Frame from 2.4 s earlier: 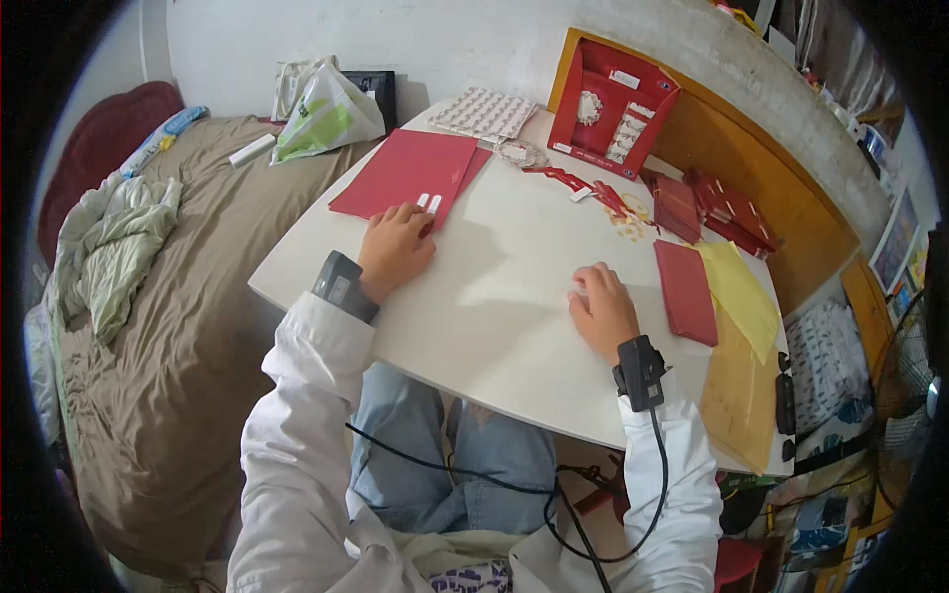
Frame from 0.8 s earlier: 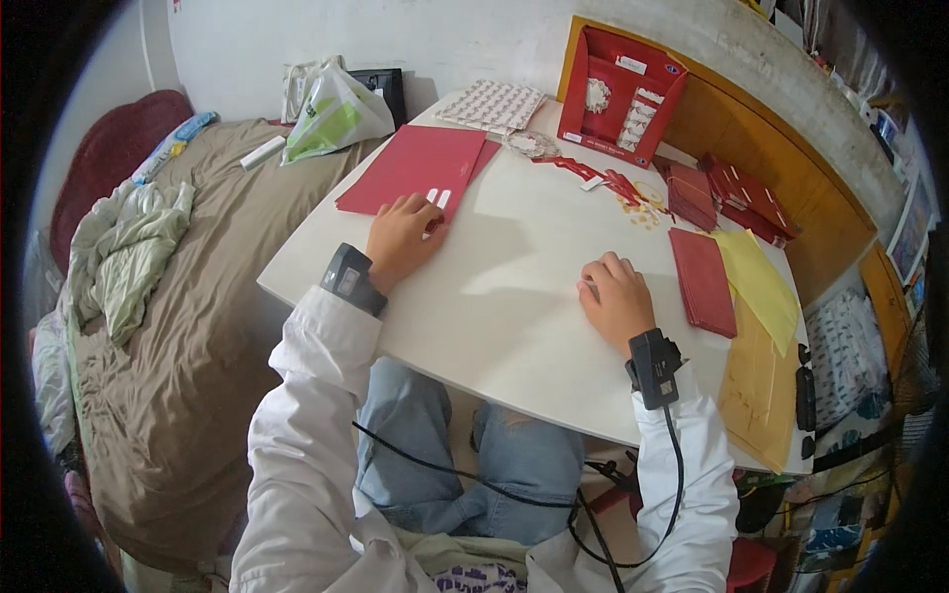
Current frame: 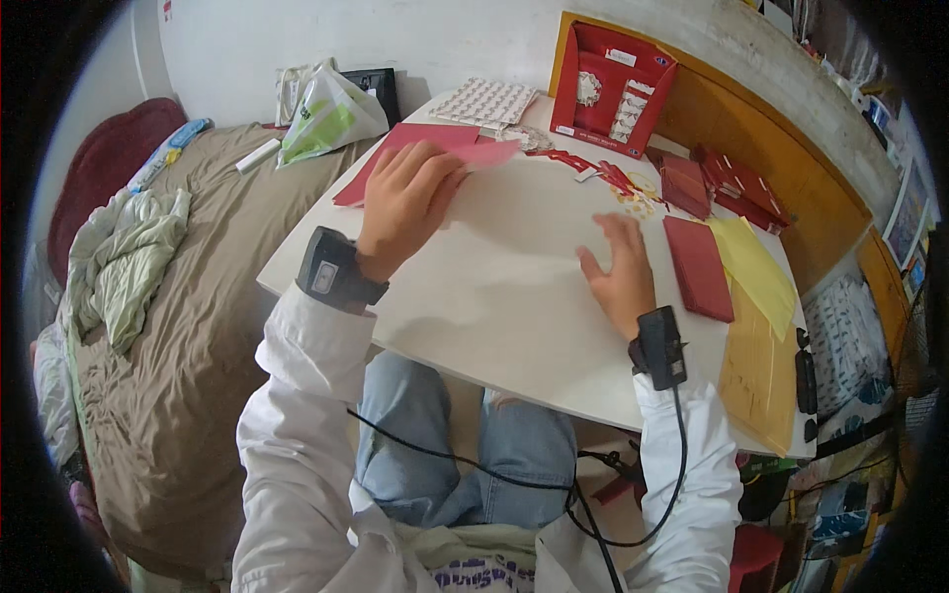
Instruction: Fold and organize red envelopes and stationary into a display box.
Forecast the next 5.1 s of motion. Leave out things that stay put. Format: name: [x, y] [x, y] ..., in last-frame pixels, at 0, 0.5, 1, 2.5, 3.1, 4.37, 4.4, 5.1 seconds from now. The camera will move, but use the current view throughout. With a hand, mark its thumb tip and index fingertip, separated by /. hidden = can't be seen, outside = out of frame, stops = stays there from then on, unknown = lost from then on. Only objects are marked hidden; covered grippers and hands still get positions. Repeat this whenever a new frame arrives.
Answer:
red card sheet with white back: [467, 154] [588, 212] [601, 162] [594, 163] [599, 169] [563, 267] stops
left hand: [457, 169]/[452, 164] [579, 163]/[648, 109] [523, 189]/[546, 124] [502, 210]/[499, 157] [500, 141]/[493, 75] [509, 228]/[510, 209] [509, 229]/[509, 211] [509, 227]/[496, 213]
right hand: [583, 251]/[597, 219] [632, 192]/[639, 184] [638, 209]/[640, 211] [632, 213]/[635, 216] [689, 208]/[689, 187] [623, 251]/[624, 248] stops

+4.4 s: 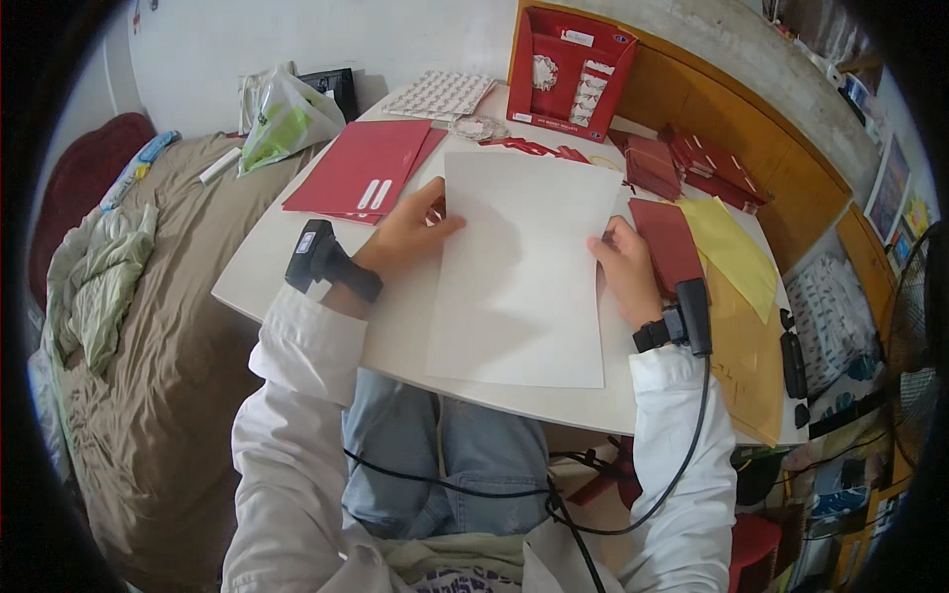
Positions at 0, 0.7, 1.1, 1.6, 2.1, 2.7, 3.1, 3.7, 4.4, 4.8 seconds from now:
red card sheet with white back: [523, 262] [525, 263] [516, 281] [515, 291] [514, 277] stops
left hand: [462, 222]/[463, 202] [462, 220]/[448, 206] [456, 223]/[443, 218] [451, 249]/[458, 240] [462, 247]/[459, 235] [460, 245]/[481, 228] [450, 249]/[480, 238] [478, 267]/[490, 231] [494, 273]/[512, 228] [501, 273]/[513, 227]
right hand: [589, 240]/[591, 239] [591, 240]/[593, 235] [584, 250]/[594, 243] [596, 252]/[583, 235] [602, 227]/[586, 229] [574, 253]/[569, 237] [576, 260]/[549, 231] [568, 266]/[544, 236] [535, 257]/[527, 229] [534, 255]/[531, 226]

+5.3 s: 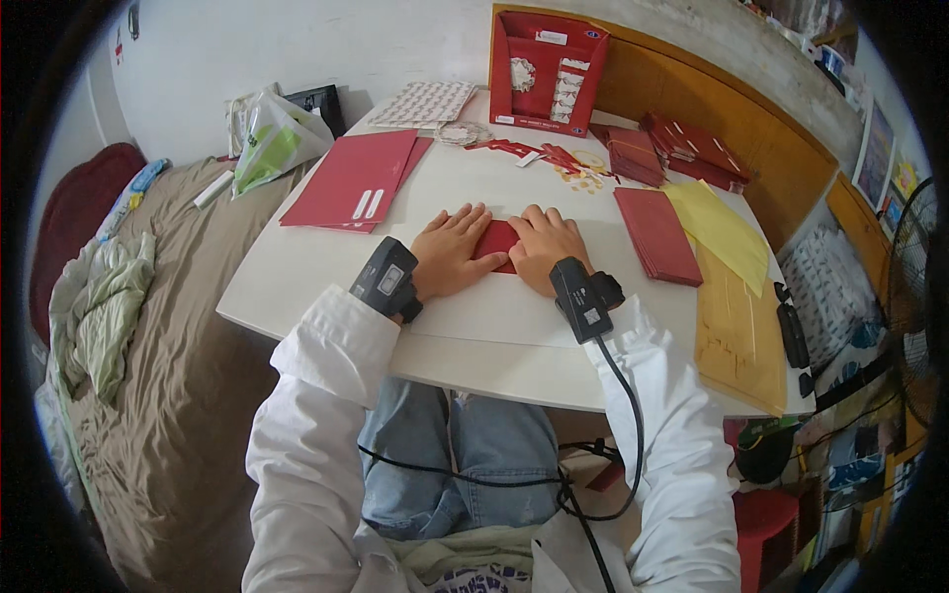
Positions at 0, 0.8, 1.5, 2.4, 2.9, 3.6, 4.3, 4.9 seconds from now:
red card sheet with white back: [498, 274] [504, 272] [504, 269] [506, 269] [509, 247] [504, 226] [515, 212] [514, 212]
left hand: [500, 258]/[486, 212] [491, 257]/[485, 215] [489, 262]/[490, 221] [476, 338]/[498, 273] [480, 263]/[486, 258] [482, 210]/[485, 229] [455, 248]/[471, 226] [465, 241]/[460, 215]
right hand: [520, 244]/[514, 223] [527, 247]/[523, 220] [527, 246]/[520, 220] [522, 257]/[524, 228] [549, 240]/[533, 233] [552, 239]/[544, 218] [571, 213]/[571, 218] [569, 215]/[585, 230]

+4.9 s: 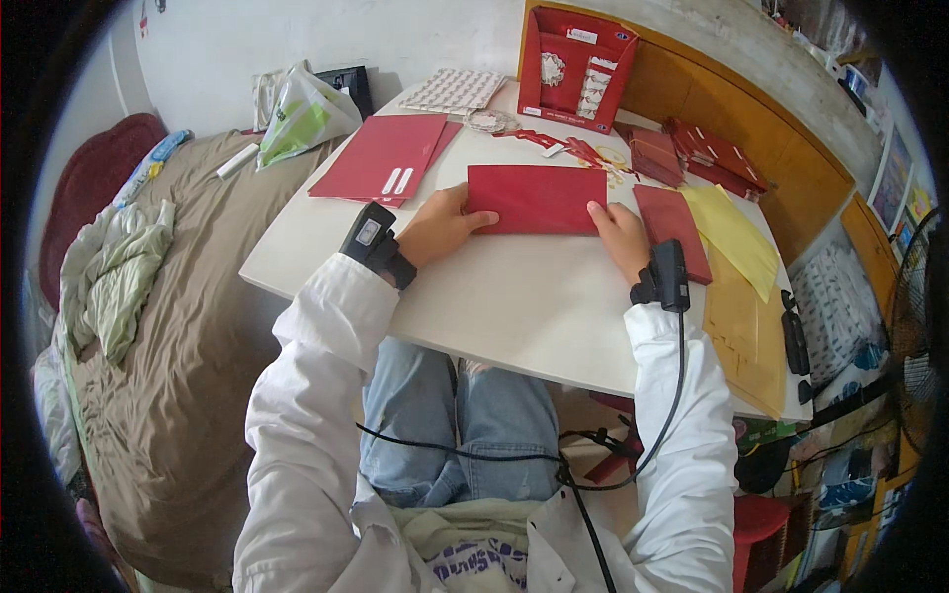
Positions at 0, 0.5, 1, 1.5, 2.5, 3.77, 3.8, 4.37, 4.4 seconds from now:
red card sheet with white back: [535, 200] [529, 207] [537, 213] [529, 210] [535, 285] stops
left hand: [486, 224]/[482, 200] [496, 213]/[477, 160] [495, 214]/[511, 198] [499, 258]/[525, 229] [494, 382]/[532, 317] [483, 367]/[499, 312] [485, 366]/[498, 314] [509, 314]/[520, 281] [509, 314]/[520, 280]
right hand: [587, 207]/[602, 223] [579, 217]/[590, 207] [571, 227]/[563, 221] [554, 255]/[546, 226] [554, 373]/[552, 319] [569, 369]/[577, 314] [568, 365]/[578, 309] [551, 341]/[569, 289] [552, 340]/[570, 289]

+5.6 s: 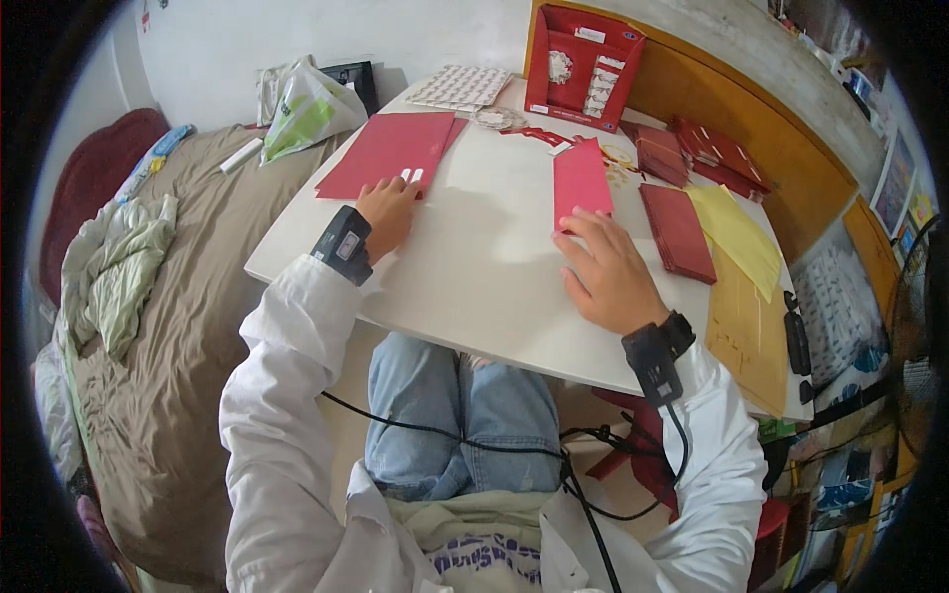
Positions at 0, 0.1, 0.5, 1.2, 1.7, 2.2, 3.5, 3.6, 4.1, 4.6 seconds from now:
red card sheet with white back: [390, 153] [394, 153] [398, 148] [564, 176] [530, 266] [521, 330] [518, 318] [519, 316] [522, 320] [545, 331]
left hand: [402, 211]/[413, 190] [404, 210]/[413, 194] [400, 194]/[406, 185] [562, 157]/[626, 38] [521, 246]/[560, 124] [518, 272]/[538, 246] [503, 315]/[524, 251] [503, 311]/[523, 249] [492, 323]/[514, 297] [444, 360]/[497, 337]
right hand: [571, 268]/[564, 234] [570, 282]/[552, 252] [569, 288]/[551, 255] [597, 212]/[595, 189] [608, 247]/[605, 226] [607, 293]/[593, 260] [575, 312]/[566, 278] [576, 312]/[566, 278] [579, 317]/[569, 282] [629, 356]/[615, 334]

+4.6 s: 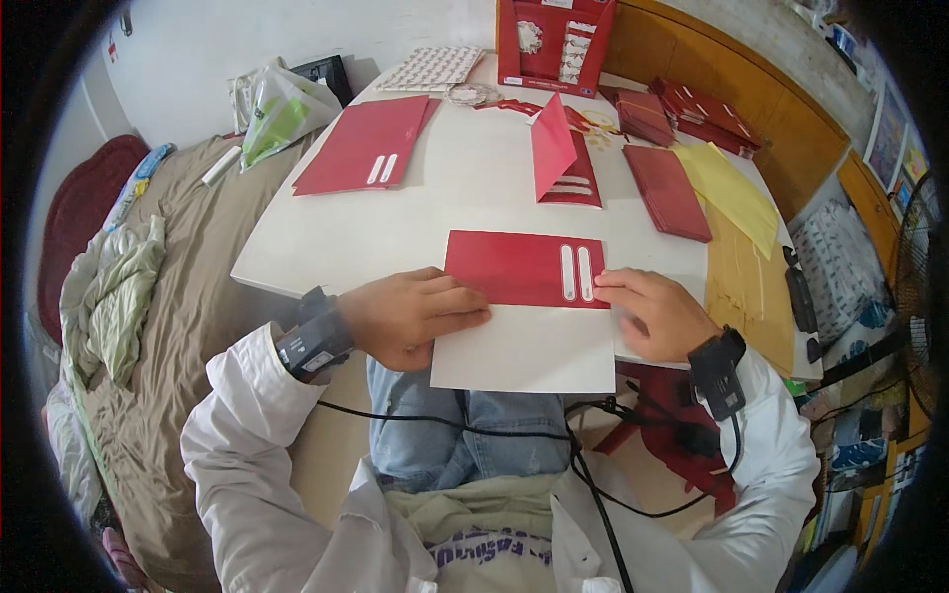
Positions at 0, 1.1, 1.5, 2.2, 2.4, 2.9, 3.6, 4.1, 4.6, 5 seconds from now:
red card sheet with white back: [523, 304] [538, 265] stops
left hand: [433, 344]/[484, 316] [475, 266]/[492, 236] [490, 302]/[537, 284] [514, 361]/[543, 290] [506, 357]/[542, 289] [486, 329]/[520, 288] [488, 329]/[535, 296] [493, 328]/[536, 295] [482, 343]/[525, 294] [489, 344]/[513, 291]
right hand: [625, 323]/[609, 302] [601, 283]/[609, 242] [602, 311]/[573, 301] [604, 339]/[576, 304] [604, 341]/[579, 305] [586, 363]/[575, 308] [592, 346]/[570, 306] [597, 339]/[566, 303] [589, 357]/[565, 303] [586, 360]/[575, 310]

